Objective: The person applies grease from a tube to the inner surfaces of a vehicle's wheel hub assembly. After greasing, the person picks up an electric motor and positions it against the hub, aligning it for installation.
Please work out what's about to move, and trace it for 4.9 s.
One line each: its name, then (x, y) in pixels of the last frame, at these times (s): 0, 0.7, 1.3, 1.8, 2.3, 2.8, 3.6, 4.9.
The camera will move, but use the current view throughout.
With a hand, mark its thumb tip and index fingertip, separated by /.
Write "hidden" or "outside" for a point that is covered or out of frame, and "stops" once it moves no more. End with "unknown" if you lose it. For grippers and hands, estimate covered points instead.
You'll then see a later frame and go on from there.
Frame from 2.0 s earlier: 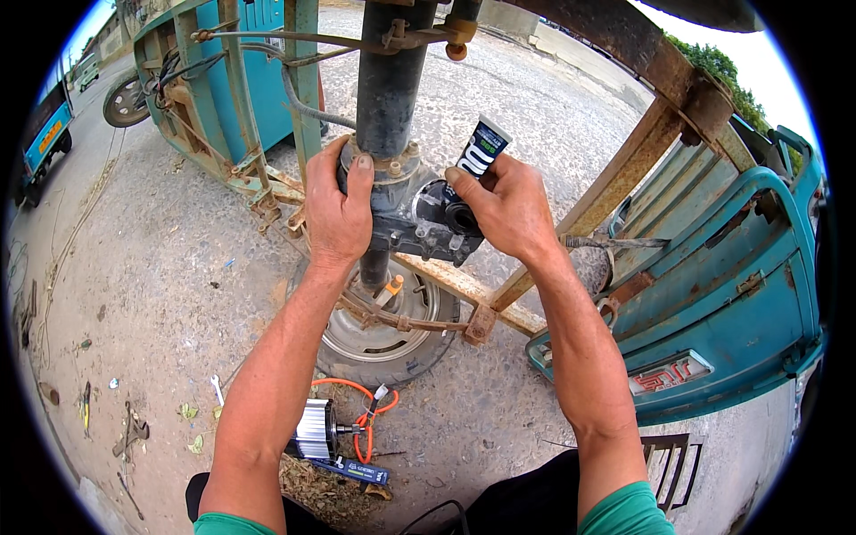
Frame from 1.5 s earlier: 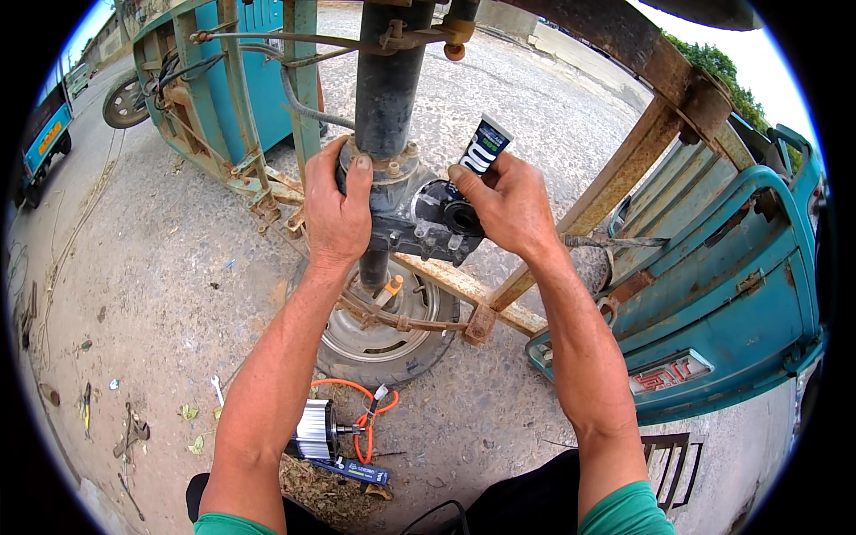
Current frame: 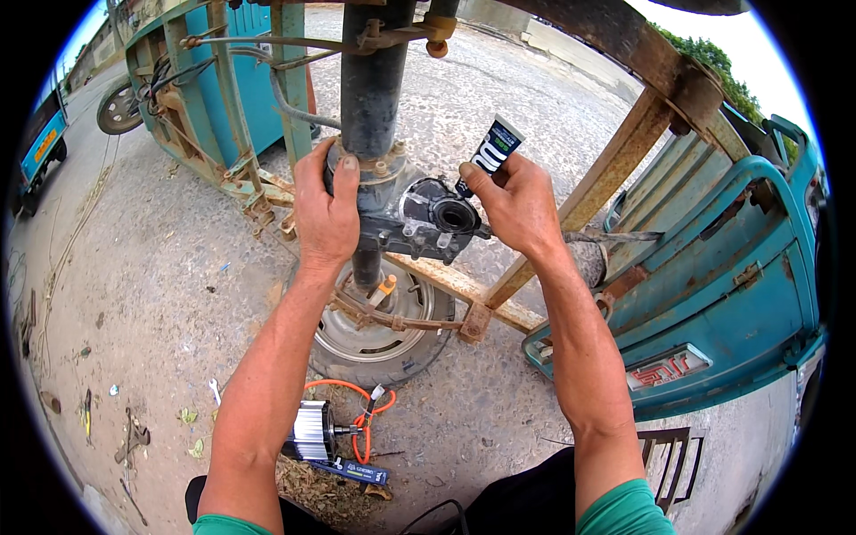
dark blue squeeze tube: (492, 152) (500, 157) (516, 176) (514, 176) (516, 177) (519, 176) (521, 181) (517, 185)
right hand: (465, 170)/(483, 182) (474, 173)/(488, 186) (486, 194)/(500, 210) (486, 195)/(501, 211) (486, 194)/(502, 209) (492, 193)/(505, 210) (493, 198)/(511, 214) (492, 204)/(511, 216)

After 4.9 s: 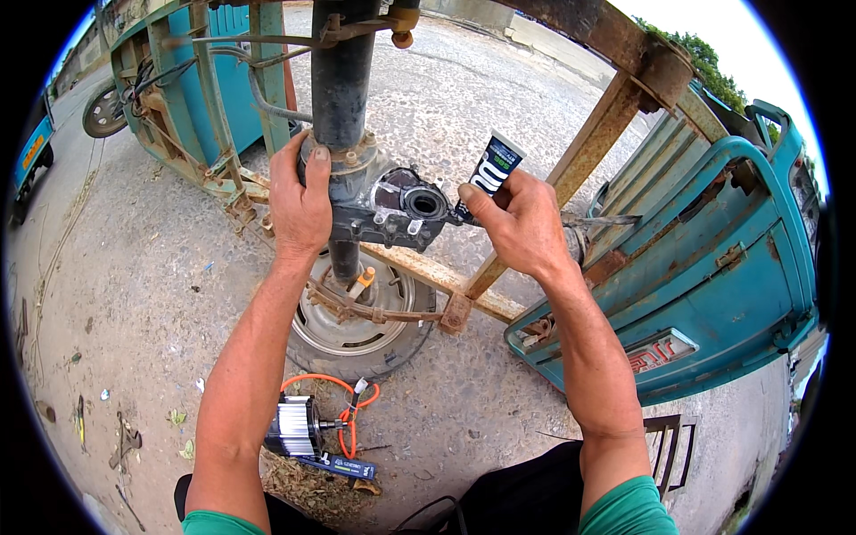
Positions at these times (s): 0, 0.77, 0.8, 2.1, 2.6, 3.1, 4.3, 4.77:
dark blue squeeze tube: (490, 173) (496, 170) (495, 170) (454, 172) (452, 171) (455, 173) (439, 179) (454, 174)
right hand: (464, 192)/(485, 204) (467, 190)/(488, 205) (467, 190)/(489, 205) (425, 196)/(447, 204) (425, 195)/(444, 201) (428, 198)/(447, 203) (415, 206)/(437, 210) (425, 200)/(444, 207)

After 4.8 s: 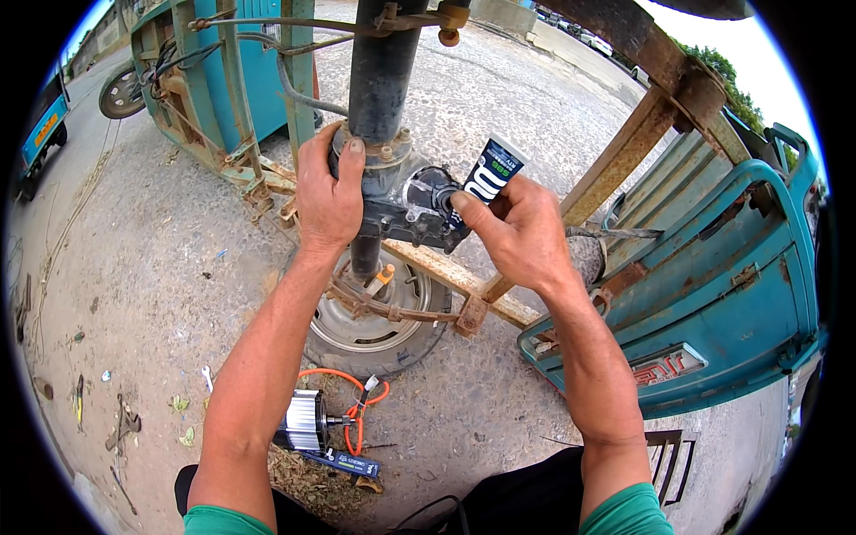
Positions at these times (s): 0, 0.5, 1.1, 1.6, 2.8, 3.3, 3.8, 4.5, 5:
dark blue squeeze tube: (487, 177) (485, 179) (498, 171) (475, 165) (457, 159) (446, 158) (454, 154) (454, 155) (444, 155)
right hand: (457, 200)/(474, 208) (459, 205)/(476, 213) (464, 194)/(481, 209) (447, 185)/(464, 194) (429, 184)/(449, 192) (418, 182)/(437, 189) (425, 179)/(447, 188) (426, 177)/(447, 188) (418, 177)/(439, 187)

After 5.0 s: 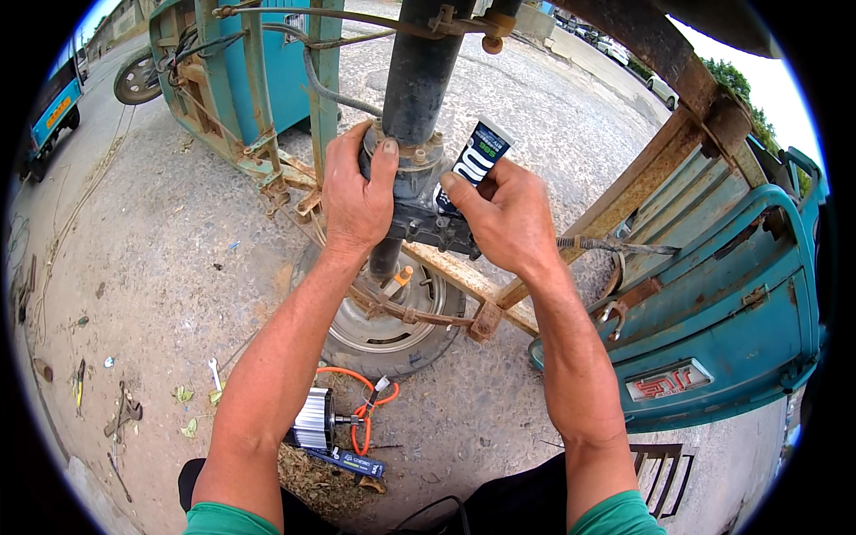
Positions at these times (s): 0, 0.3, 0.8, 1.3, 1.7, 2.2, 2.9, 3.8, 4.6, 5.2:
dark blue squeeze tube: (475, 160) (468, 165) (484, 163) (482, 168) (481, 169) (476, 165) (500, 155) (483, 129) (483, 128) (474, 138)
right hand: (448, 181)/(468, 193) (441, 189)/(461, 198) (455, 189)/(473, 198) (456, 193)/(476, 202) (450, 191)/(468, 202) (446, 189)/(466, 195) (465, 173)/(481, 184) (456, 147)/(476, 160) (457, 148)/(476, 160) (451, 157)/(470, 166)

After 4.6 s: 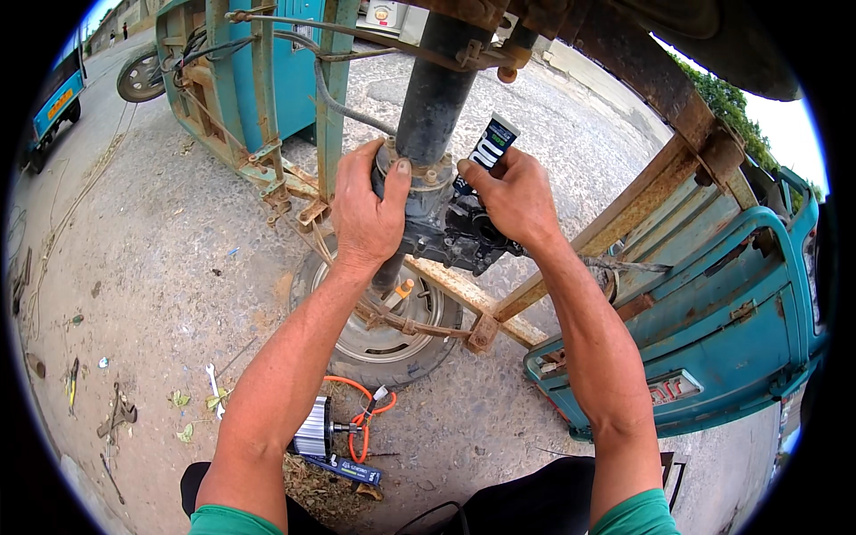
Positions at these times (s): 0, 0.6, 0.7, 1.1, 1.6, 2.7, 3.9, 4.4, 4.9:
dark blue squeeze tube: (488, 148) (480, 158) (479, 161) (473, 165) (471, 172) (472, 180) (482, 157) stops
right hand: (463, 167)/(480, 179) (458, 176)/(475, 185) (456, 177)/(473, 186) (451, 181)/(468, 190) (446, 192)/(463, 195) (449, 201)/(469, 203) (457, 174)/(476, 184) stops

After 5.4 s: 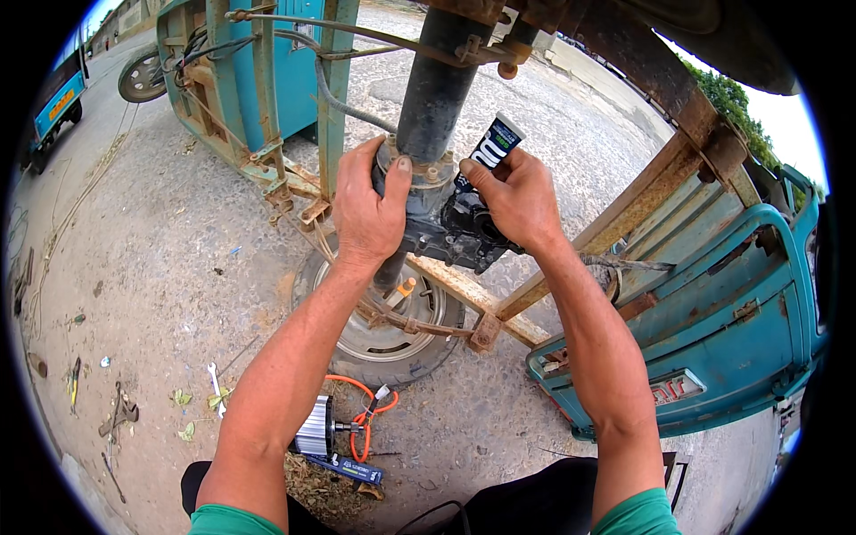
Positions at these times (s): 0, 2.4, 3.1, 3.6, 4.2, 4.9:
dark blue squeeze tube: (491, 148) (509, 155) (526, 153) (522, 162) (525, 170) (538, 171)
right hand: (464, 168)/(483, 179) (488, 172)/(502, 180) (497, 164)/(513, 175) (494, 173)/(509, 184) (499, 184)/(514, 195) (512, 183)/(526, 195)

